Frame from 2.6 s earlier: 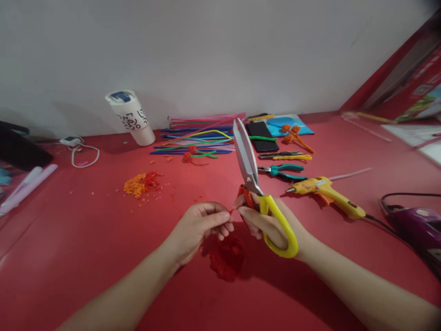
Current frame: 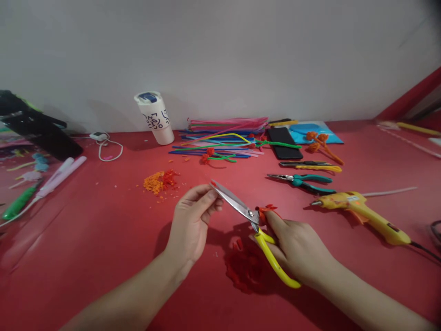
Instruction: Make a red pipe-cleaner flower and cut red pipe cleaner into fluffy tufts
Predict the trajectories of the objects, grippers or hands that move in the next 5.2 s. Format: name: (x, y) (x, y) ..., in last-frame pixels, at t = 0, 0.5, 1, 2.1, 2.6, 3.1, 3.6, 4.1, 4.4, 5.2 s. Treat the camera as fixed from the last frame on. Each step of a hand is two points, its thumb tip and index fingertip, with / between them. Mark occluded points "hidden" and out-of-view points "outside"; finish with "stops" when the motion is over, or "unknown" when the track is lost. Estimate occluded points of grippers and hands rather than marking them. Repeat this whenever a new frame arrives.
scissors with yellow and red handles: (253, 218) (253, 218) (256, 215) (277, 186) (269, 194) (260, 211) (258, 211) (254, 218) stops
short red pipe-cleaner piece: hidden hidden hidden hidden hidden (255, 228) (234, 201) (216, 190) stops
left hand: (217, 194)/(215, 191) (216, 193)/(215, 190) (218, 195)/(217, 193) (219, 205)/(220, 205) (242, 236)/(243, 244) (257, 230)/(255, 230) (235, 205)/(233, 205) (219, 195)/(219, 195) stops
right hand: (256, 232)/(262, 226) (256, 232)/(263, 230) (256, 228)/(268, 233) (287, 205)/(292, 207) (276, 212)/(280, 210) (259, 232)/(263, 235) (255, 232)/(268, 228) (256, 234)/(268, 232) stops

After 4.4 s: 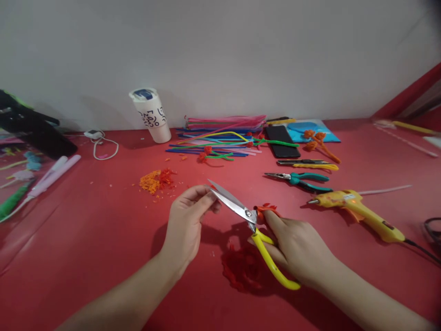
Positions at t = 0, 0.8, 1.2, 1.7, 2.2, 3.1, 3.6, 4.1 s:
scissors with yellow and red handles: (250, 217) (251, 217) (250, 215) (266, 204) (254, 210) (250, 215) (251, 215) (252, 212)
short red pipe-cleaner piece: (212, 188) (211, 189) (210, 186) (256, 230) (231, 199) (211, 187) stops
left hand: (215, 194)/(215, 196) (215, 194)/(216, 194) (216, 194)/(217, 194) (258, 234)/(258, 237) (233, 206)/(230, 208) (213, 192)/(215, 195) stops

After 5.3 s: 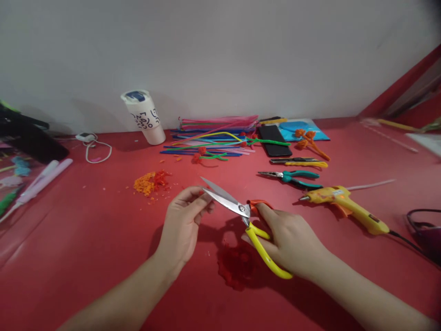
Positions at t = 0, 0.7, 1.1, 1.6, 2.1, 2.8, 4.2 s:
scissors with yellow and red handles: (244, 211) (244, 214) (244, 214) (256, 202) (257, 206) (244, 215) (258, 198)
short red pipe-cleaner piece: (205, 191) (204, 188) (203, 187) (232, 207) (248, 227) (205, 189) (233, 208)
left hand: (210, 196)/(207, 195) (209, 195)/(206, 194) (208, 195)/(207, 193) (232, 211)/(232, 210) (252, 235)/(250, 234) (209, 195)/(209, 197) (233, 212)/(236, 215)
right hand: (246, 231)/(257, 223) (245, 232)/(258, 226) (247, 232)/(261, 231) (249, 220)/(253, 225) (250, 228)/(259, 232) (246, 232)/(258, 227) (248, 218)/(253, 222)

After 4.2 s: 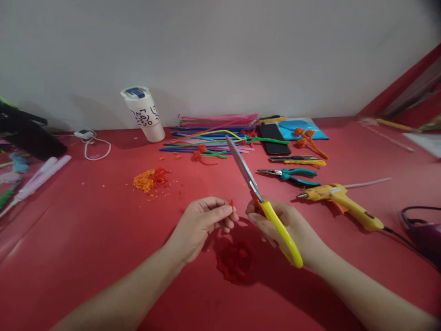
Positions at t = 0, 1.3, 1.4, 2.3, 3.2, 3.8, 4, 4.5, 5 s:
scissors with yellow and red handles: (257, 195) (266, 182) (262, 184) (240, 213) (245, 206) (245, 203) (244, 207) (240, 211) (238, 212)
short red pipe-cleaner piece: hidden hidden hidden (240, 225) (242, 221) (215, 191) (207, 185) (202, 182) (201, 183)
left hand: (232, 208)/(235, 211) (221, 221)/(228, 223) (223, 234)/(233, 242) (241, 233)/(242, 232) (238, 223)/(242, 223) (216, 199)/(212, 197) (209, 192)/(207, 191) (204, 191)/(201, 188) (204, 189)/(200, 187)
right hand: (247, 214)/(252, 219) (271, 201)/(281, 204) (267, 203)/(274, 205) (243, 234)/(255, 237) (246, 224)/(256, 227) (249, 221)/(256, 216) (246, 224)/(254, 218) (242, 229)/(254, 225) (239, 231)/(252, 227)

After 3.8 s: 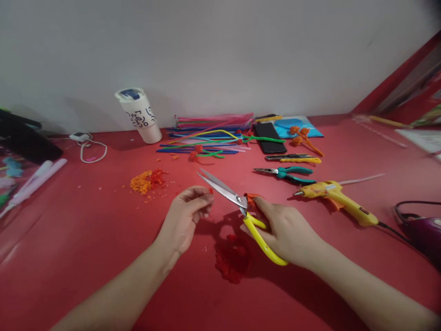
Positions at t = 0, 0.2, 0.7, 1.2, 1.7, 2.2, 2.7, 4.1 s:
scissors with yellow and red handles: (242, 202) (241, 206) (237, 211) (235, 212) (236, 211) (253, 190) (252, 196) (240, 209)
short red pipe-cleaner piece: (211, 191) (203, 185) (197, 183) (196, 183) (196, 182) (238, 212) (242, 220) (200, 185)
left hand: (212, 199)/(208, 197) (205, 192)/(203, 191) (200, 191)/(197, 188) (200, 189)/(196, 188) (199, 189)/(196, 188) (237, 215)/(239, 220) (244, 224)/(245, 229) (205, 192)/(204, 193)
right hand: (246, 220)/(253, 214) (243, 223)/(251, 216) (239, 228)/(251, 224) (236, 230)/(249, 226) (238, 229)/(252, 228) (243, 214)/(242, 215) (243, 220)/(246, 220) (244, 226)/(255, 219)

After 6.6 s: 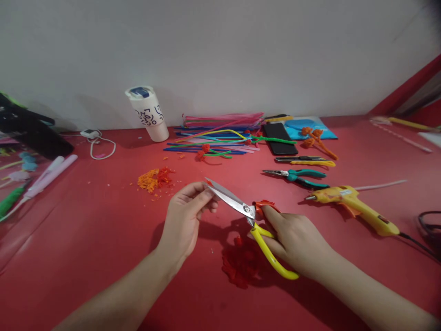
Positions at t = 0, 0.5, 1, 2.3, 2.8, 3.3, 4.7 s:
scissors with yellow and red handles: (249, 211) (248, 213) (257, 200) (268, 187) (267, 189) (263, 193) (266, 194)
short red pipe-cleaner piece: (210, 184) (208, 183) (234, 204) (252, 215) (250, 217) (250, 218) (251, 222)
left hand: (213, 191)/(212, 194) (213, 190)/(213, 191) (237, 210)/(237, 212) (226, 206)/(227, 202) (239, 209)/(243, 220) (249, 218)/(245, 218) (249, 226)/(247, 226)
right hand: (252, 229)/(265, 226) (250, 230)/(265, 229) (252, 219)/(261, 228) (255, 212)/(265, 224) (250, 216)/(272, 234) (247, 217)/(265, 236) (255, 219)/(260, 222)

